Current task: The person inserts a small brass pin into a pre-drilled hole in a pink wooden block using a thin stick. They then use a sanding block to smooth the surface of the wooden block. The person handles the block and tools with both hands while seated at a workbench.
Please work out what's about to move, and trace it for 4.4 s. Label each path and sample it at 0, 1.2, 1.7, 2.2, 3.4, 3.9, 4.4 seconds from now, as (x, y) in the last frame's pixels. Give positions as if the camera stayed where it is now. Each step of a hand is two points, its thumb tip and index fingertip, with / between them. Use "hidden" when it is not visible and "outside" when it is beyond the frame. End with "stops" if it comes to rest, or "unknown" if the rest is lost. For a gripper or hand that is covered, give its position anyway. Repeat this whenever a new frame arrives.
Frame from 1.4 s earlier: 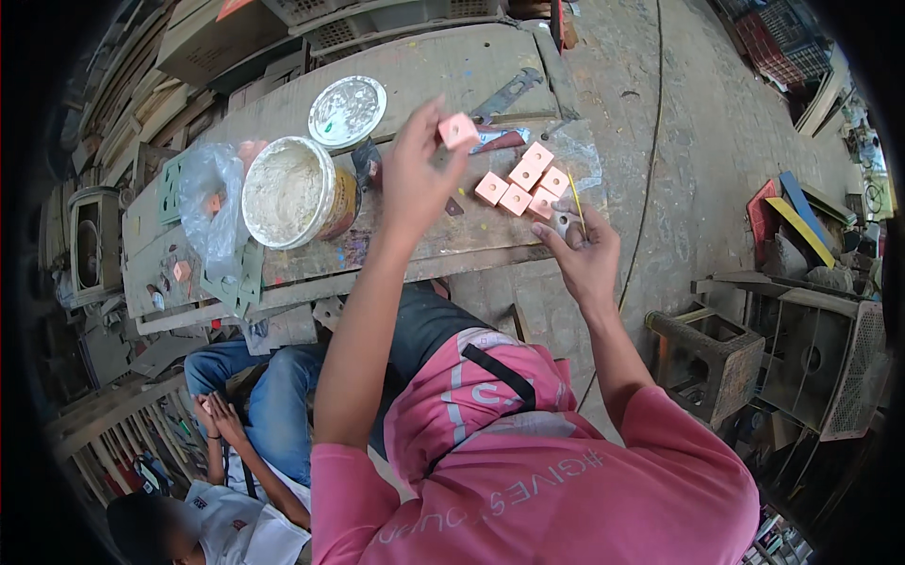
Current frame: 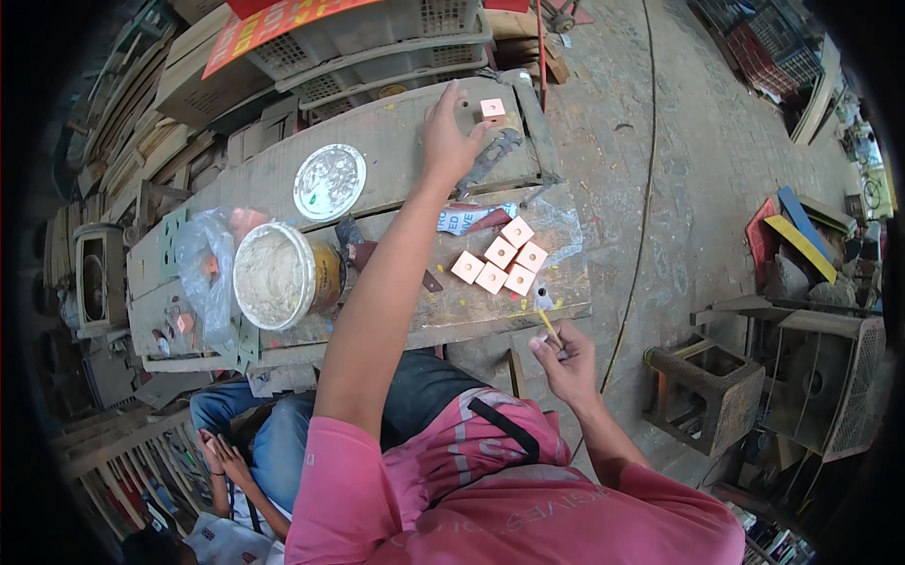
pink wooden cube with holes: hidden hidden hidden hidden (199, 378) (262, 492) (296, 463)
left hand: (486, 120)/(463, 87) (399, 426)/(385, 417) (343, 462)/(344, 451) (214, 252)/(215, 241) (205, 390)/(186, 359) (247, 502)/(232, 468) (303, 485)/(271, 430)
right hand: (534, 341)/(539, 344) (395, 420)/(378, 367) (348, 372)/(332, 324) (341, 368)/(335, 321) (343, 364)/(336, 317) (355, 372)/(345, 325) (442, 402)/(446, 399)

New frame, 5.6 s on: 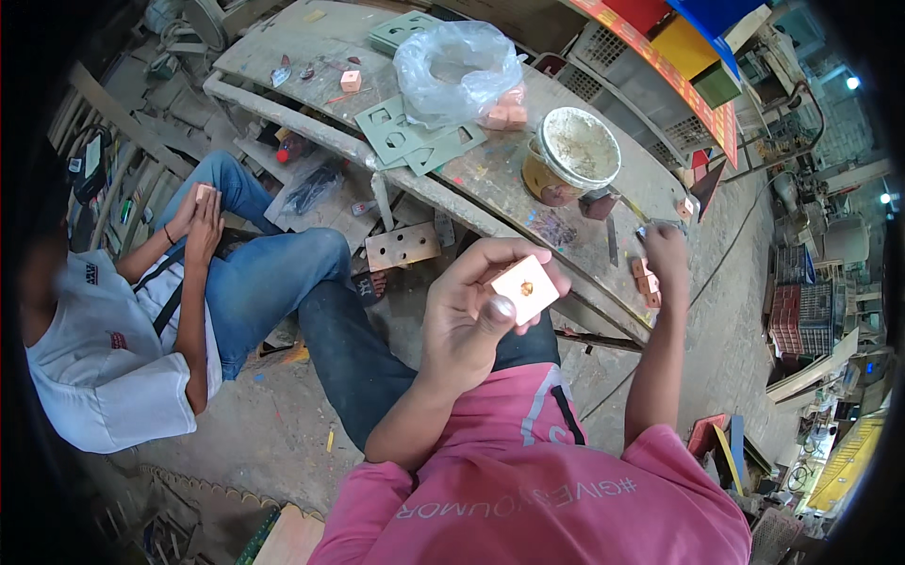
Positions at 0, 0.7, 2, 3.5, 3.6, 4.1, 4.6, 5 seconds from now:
pink wooden cube with holes: (522, 288) (480, 310) (492, 349) (483, 346) (482, 346) (500, 339) stops
thin yellow stick: hidden (545, 322) (592, 371) (587, 359) (584, 353) (593, 388) (594, 377) (588, 394)
left hand: (513, 307)/(535, 248) (406, 262)/(485, 280) (439, 320)/(502, 323) (436, 320)/(495, 327) (432, 327)/(495, 325) (464, 295)/(505, 325) (440, 300)/(503, 325) (444, 297)/(503, 328)
right hand: (644, 228)/(645, 236) (562, 325)/(544, 314) (565, 371)/(570, 358) (531, 361)/(562, 354) (531, 361)/(561, 351) (533, 359)/(562, 358) (534, 365)/(567, 357) (533, 368)/(563, 369)

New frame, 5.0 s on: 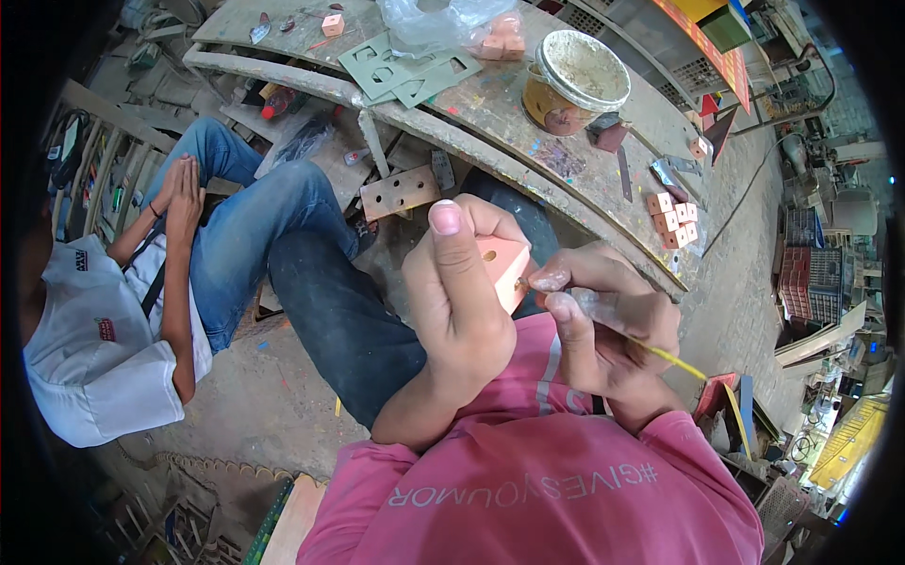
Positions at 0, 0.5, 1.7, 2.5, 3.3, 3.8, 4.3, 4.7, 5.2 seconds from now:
pink wooden cube with holes: (505, 271) (503, 273) (526, 276) (538, 285) (535, 279) (541, 280) (535, 276) (539, 276) (533, 280)
thin yellow stick: (622, 335) (656, 253) (557, 298) (555, 302) (554, 303) (558, 297) (562, 290) (552, 296) (550, 302)
left hand: (431, 206)/(511, 252) (414, 210)/(510, 242) (465, 226)/(532, 246) (489, 226)/(545, 270) (475, 232)/(540, 263) (500, 228)/(541, 271) (473, 235)/(541, 252) (491, 230)/(542, 254) (459, 257)/(534, 242)
right hand: (552, 301)/(590, 301) (632, 265)/(635, 251) (577, 315)/(570, 285) (602, 326)/(582, 295) (577, 311)/(559, 298) (605, 327)/(576, 301) (582, 303)/(563, 296) (589, 308)/(570, 294) (566, 318)/(558, 313)

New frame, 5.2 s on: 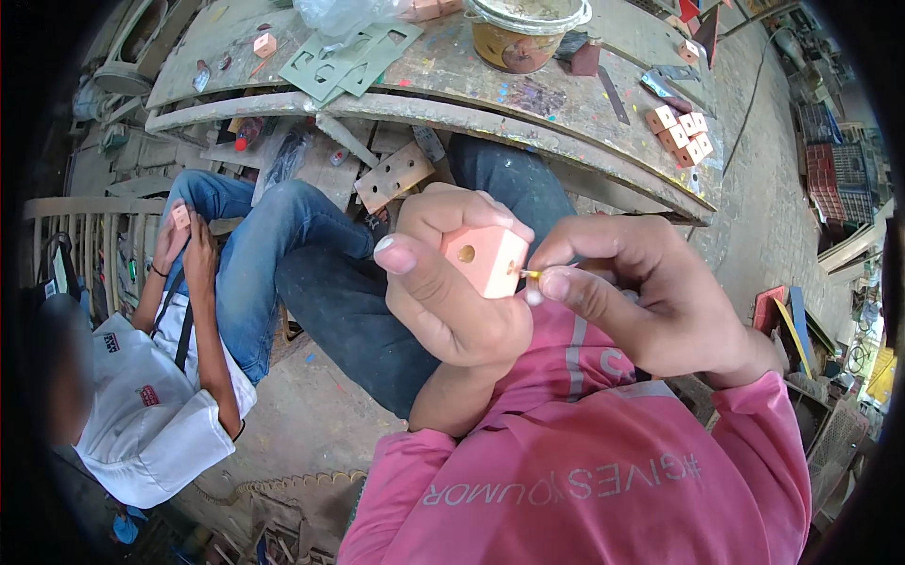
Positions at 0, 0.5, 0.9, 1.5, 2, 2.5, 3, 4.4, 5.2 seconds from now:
pink wooden cube with holes: (485, 261) (506, 231) (560, 201) (561, 234) (566, 243) (569, 235) (584, 233) (570, 218) (570, 210)
thin yellow stick: (532, 274) (611, 233) (667, 196) (608, 249) (607, 240) (643, 246) (687, 174) (651, 227) (642, 230)
left hand: (370, 267)/(487, 210) (400, 199)/(504, 183) (559, 252)/(529, 133) (591, 298)/(559, 176) (600, 275)/(568, 188) (604, 284)/(560, 179) (600, 306)/(583, 165) (580, 268)/(553, 128) (585, 251)/(553, 146)
right hand: (555, 290)/(545, 284) (565, 283)/(583, 230) (592, 256)/(609, 185) (661, 273)/(641, 242) (668, 271)/(644, 244) (669, 265)/(657, 246) (615, 222)/(641, 146) (671, 235)/(658, 223) (660, 244)/(651, 212)

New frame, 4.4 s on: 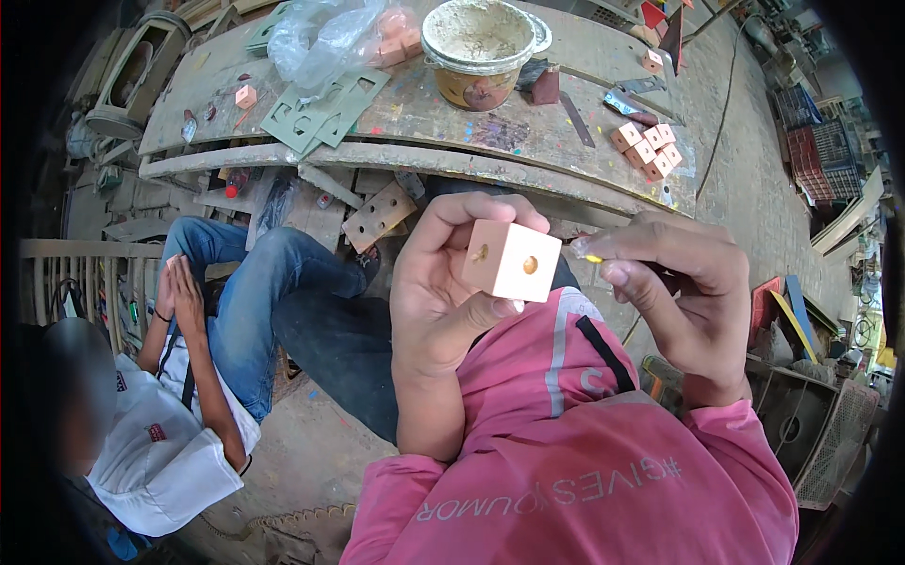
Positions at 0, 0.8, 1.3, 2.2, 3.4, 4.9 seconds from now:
pink wooden cube with holes: (512, 260) (511, 253) (523, 276) (522, 277) (529, 278) (534, 270)
thin yellow stick: (593, 258) (584, 262) (566, 272) hidden (569, 274) (612, 281)
left hand: (520, 306)/(495, 176) (522, 291)/(497, 193) (534, 297)/(530, 224) (541, 294)/(531, 241) (533, 286)/(531, 230) (555, 291)/(526, 218)
right hand: (613, 263)/(600, 253) (606, 272)/(590, 244) (611, 288)/(593, 264) (614, 301)/(586, 265) (610, 280)/(590, 272) (600, 280)/(598, 261)

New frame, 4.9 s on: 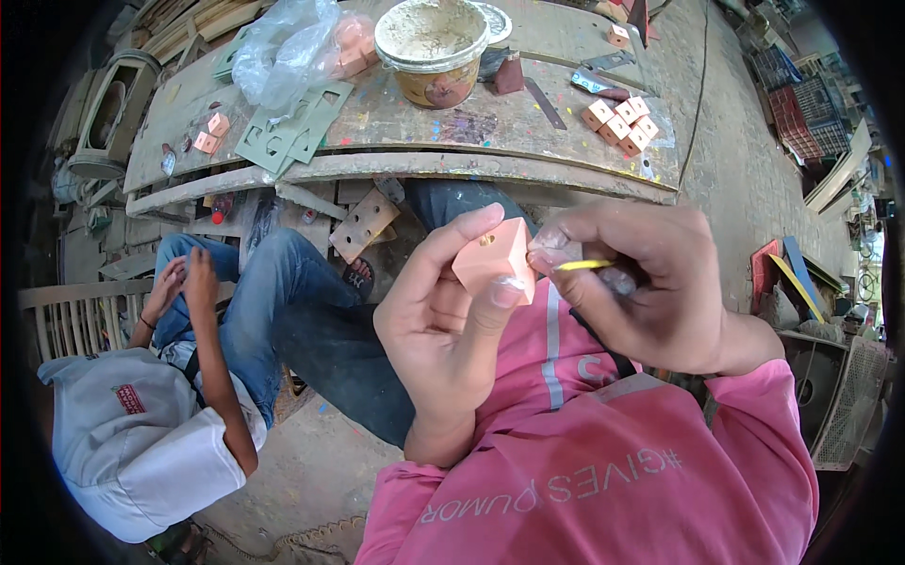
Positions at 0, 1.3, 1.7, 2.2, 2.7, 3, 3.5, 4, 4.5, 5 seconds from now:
pink wooden cube with holes: (495, 261) (511, 262) (514, 268) (512, 268) (517, 276) (515, 282) (511, 280) (522, 273) stops
thin yellow stick: (580, 264) (555, 260) (560, 266) (565, 274) (559, 282) (556, 287) (559, 281) (561, 285) (562, 289) (562, 274)
left hand: (518, 281)/(482, 210) (548, 306)/(496, 218) (554, 306)/(507, 227) (554, 324)/(493, 219) (553, 314)/(507, 237) (557, 322)/(502, 230) (541, 334)/(484, 213) (557, 317)/(496, 219) (553, 325)/(494, 216) (559, 305)/(510, 229)
right hand: (568, 264)/(561, 244) (609, 277)/(584, 250) (614, 290)/(574, 261) (604, 278)/(588, 267) (621, 292)/(571, 260) (605, 295)/(568, 280) (607, 291)/(580, 282) (619, 298)/(581, 283) (613, 295)/(585, 289) (631, 289)/(595, 275)

